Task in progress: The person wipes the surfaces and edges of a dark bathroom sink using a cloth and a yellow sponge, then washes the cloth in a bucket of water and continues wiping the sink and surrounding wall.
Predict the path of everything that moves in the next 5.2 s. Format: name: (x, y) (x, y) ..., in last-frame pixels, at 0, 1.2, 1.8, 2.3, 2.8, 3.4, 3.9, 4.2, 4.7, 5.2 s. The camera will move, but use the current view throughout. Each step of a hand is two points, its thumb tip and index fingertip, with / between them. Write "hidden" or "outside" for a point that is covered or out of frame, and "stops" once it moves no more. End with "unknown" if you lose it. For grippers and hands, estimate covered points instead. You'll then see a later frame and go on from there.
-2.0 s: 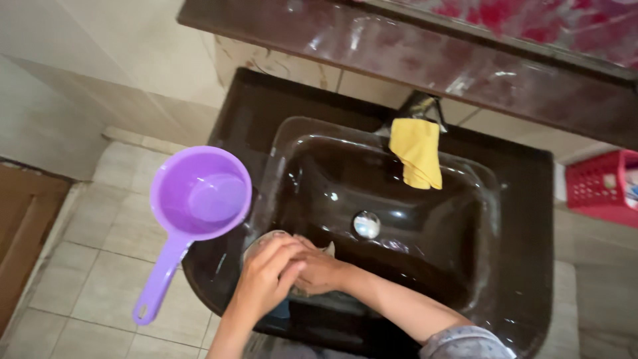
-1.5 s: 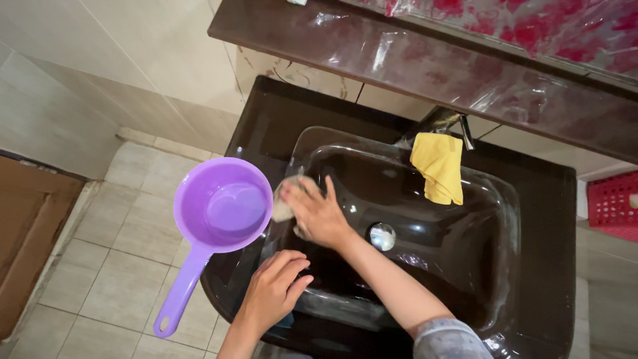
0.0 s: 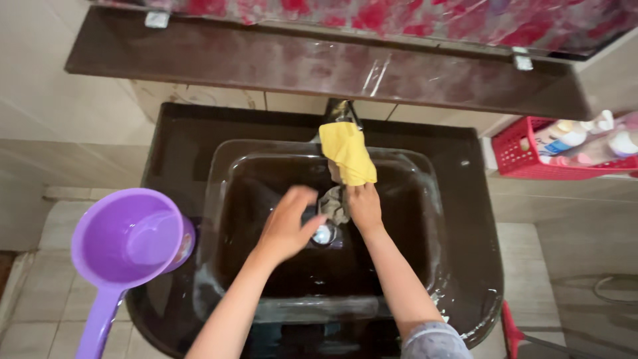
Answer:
beige-grey wiping cloth: (336, 202) (347, 197) (304, 141) (325, 151) (355, 193) (327, 156) (265, 176) (152, 139) (143, 248) (143, 248)
yellow sponge cloth: (348, 153) (281, 198) (271, 214) (277, 227) (281, 227) (283, 224) (274, 281) (274, 292) (263, 289) (351, 164)
left hand: (322, 219)/(313, 197) (276, 206)/(270, 192) (268, 221)/(263, 206) (272, 233)/(265, 218) (275, 233)/(268, 218) (278, 231)/(272, 214) (260, 304)/(258, 277) (257, 318)/(256, 289) (248, 305)/(248, 276) (339, 174)/(324, 141)
right hand: (352, 189)/(350, 168) (337, 156)/(345, 150) (307, 155)/(305, 146) (335, 157)/(327, 147) (346, 142)/(347, 139) (323, 160)/(320, 151) (275, 131)/(268, 114) (116, 70)/(106, 30) (188, 234)/(175, 214) (383, 166)/(371, 148)

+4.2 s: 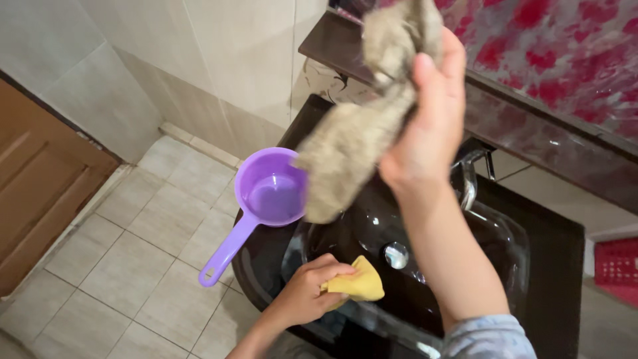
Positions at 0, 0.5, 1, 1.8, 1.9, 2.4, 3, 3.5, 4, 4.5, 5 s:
beige-grey wiping cloth: (367, 115) (275, 194) (275, 194) (275, 194) (275, 194) (275, 188) (263, 195) (269, 167) (266, 172) (268, 181) (269, 181)
yellow sponge cloth: (357, 282) (346, 276) (463, 206) (463, 193) stops
left hand: (343, 296)/(354, 270) (339, 281)/(350, 257) (461, 209)/(463, 175) (275, 237)/(270, 201) (246, 234)/(240, 201) (242, 231)/(242, 209) (252, 203)/(243, 170) (257, 133)/(289, 145) (261, 136)/(291, 150) (264, 139)/(290, 151) (267, 140)/(293, 153)
right hand: (419, 61)/(419, 32) (329, 199)/(326, 178) (502, 220)/(493, 200) (423, 204)/(421, 195) (347, 208)/(340, 197) (266, 207)/(252, 190) (271, 205)/(254, 180) (254, 169)/(261, 141) (269, 146)/(264, 136) (271, 144)/(271, 144) (274, 146)/(274, 148)

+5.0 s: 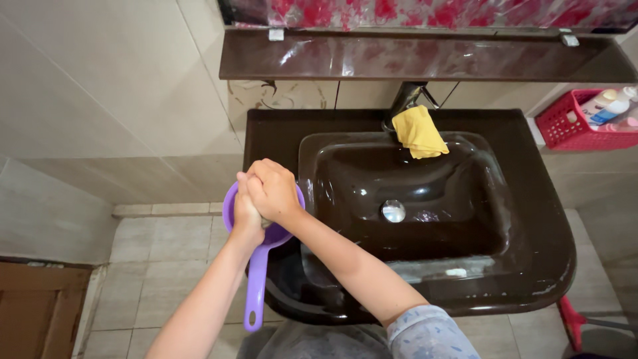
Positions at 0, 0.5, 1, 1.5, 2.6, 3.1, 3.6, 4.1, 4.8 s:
beige-grey wiping cloth: (261, 209) (325, 170) (374, 164) (371, 155) (364, 142) (359, 143) (374, 136) (377, 149) (405, 142)
yellow sponge cloth: (420, 133) (420, 133) (420, 133) (420, 133) (426, 131) (427, 128) (399, 177) (377, 176) (379, 181)
left hand: (238, 175)/(267, 174) (323, 161)/(313, 153) (362, 142)/(356, 135) (370, 108)/(367, 101) (423, 128)/(417, 127) (425, 114)/(417, 108) (389, 155)/(386, 151) (371, 168)/(370, 168) (378, 173)/(372, 172)
right hand: (251, 176)/(251, 179) (347, 177)/(338, 155) (383, 166)/(388, 160) (394, 155)/(393, 151) (426, 131)/(431, 123) (396, 135)/(394, 130) (378, 137)/(379, 116) (394, 148)/(394, 125) (410, 138)/(410, 122)

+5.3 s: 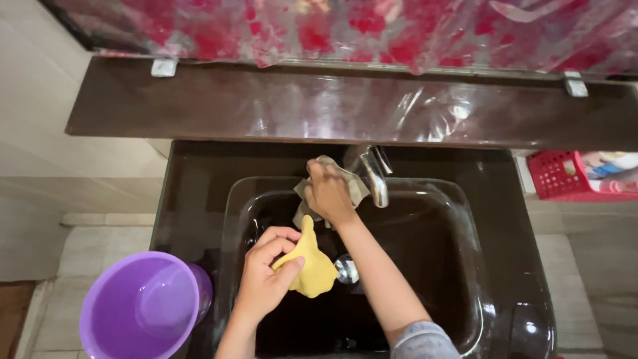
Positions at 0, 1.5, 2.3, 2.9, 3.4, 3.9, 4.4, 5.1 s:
beige-grey wiping cloth: (334, 191) (401, 186) (393, 201) (421, 206) (442, 264) (463, 330) (482, 330) (409, 234)
yellow sponge cloth: (309, 263) (383, 189) (384, 181) (373, 182) stops
left hand: (300, 259)/(298, 255) (370, 164)/(366, 152) (369, 161)/(367, 157) (366, 192)/(347, 171) (411, 287)/(415, 262) (439, 328)/(442, 306) (460, 307)/(453, 296) (406, 267)/(404, 227)
right hand: (310, 184)/(311, 164) (371, 185)/(366, 171) (370, 192)/(369, 173) (420, 204)/(445, 176) (455, 290)/(483, 265) (488, 343)/(497, 346) (569, 327)/(556, 311) (404, 247)/(426, 211)

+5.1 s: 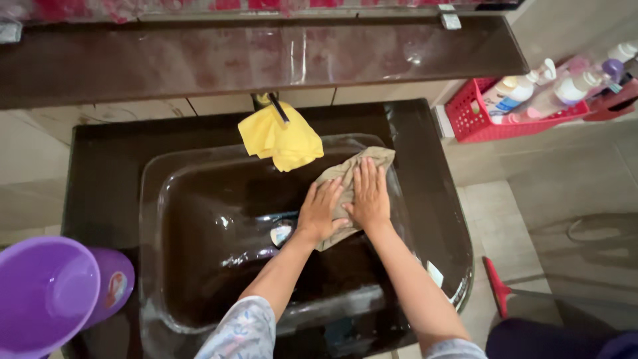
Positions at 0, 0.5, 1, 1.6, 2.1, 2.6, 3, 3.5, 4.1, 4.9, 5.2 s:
beige-grey wiping cloth: (346, 191) (326, 197) (326, 225) (326, 255) (319, 285) (371, 288) (334, 302) (226, 330) (194, 233) (272, 219) (322, 199)
left hand: (348, 223)/(341, 186) (336, 231)/(317, 198) (333, 270)/(315, 245) (327, 290)/(305, 285) (312, 324)/(297, 298) (369, 345)/(365, 294) (253, 350)/(250, 325) outside outside/(184, 351) (219, 345)/(211, 325) (233, 338)/(227, 317)
right hand: (343, 205)/(358, 166) (328, 204)/(331, 173) (325, 247)/(329, 215) (322, 273)/(329, 247) (322, 300)/(324, 274) (375, 296)/(383, 263) (311, 315)/(334, 292) (200, 344)/(193, 292) (183, 232)/(175, 194) (286, 217)/(284, 191) (328, 210)/(325, 185)

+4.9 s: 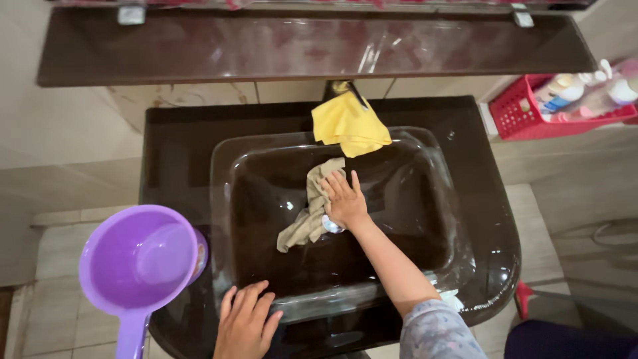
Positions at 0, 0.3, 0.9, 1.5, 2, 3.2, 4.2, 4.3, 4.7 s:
beige-grey wiping cloth: (313, 204) (362, 187) (359, 266) (423, 183) (410, 269) (458, 184) (414, 124) (434, 130) (452, 146)
left hand: (279, 313)/(270, 295) (292, 307)/(285, 289) (318, 298)/(310, 279) (318, 296)/(306, 282) (320, 301)/(308, 285) (344, 291)/(329, 271) (296, 279)/(296, 272) (310, 286)/(297, 270) (335, 288)/(314, 261)
right hand: (327, 203)/(325, 179) (367, 198)/(365, 174) (383, 261)/(376, 260) (422, 191)/(422, 158) (421, 291)/(413, 259) (470, 183)/(457, 165) (398, 117)/(384, 113) (421, 124)/(408, 117) (446, 149)/(446, 119)

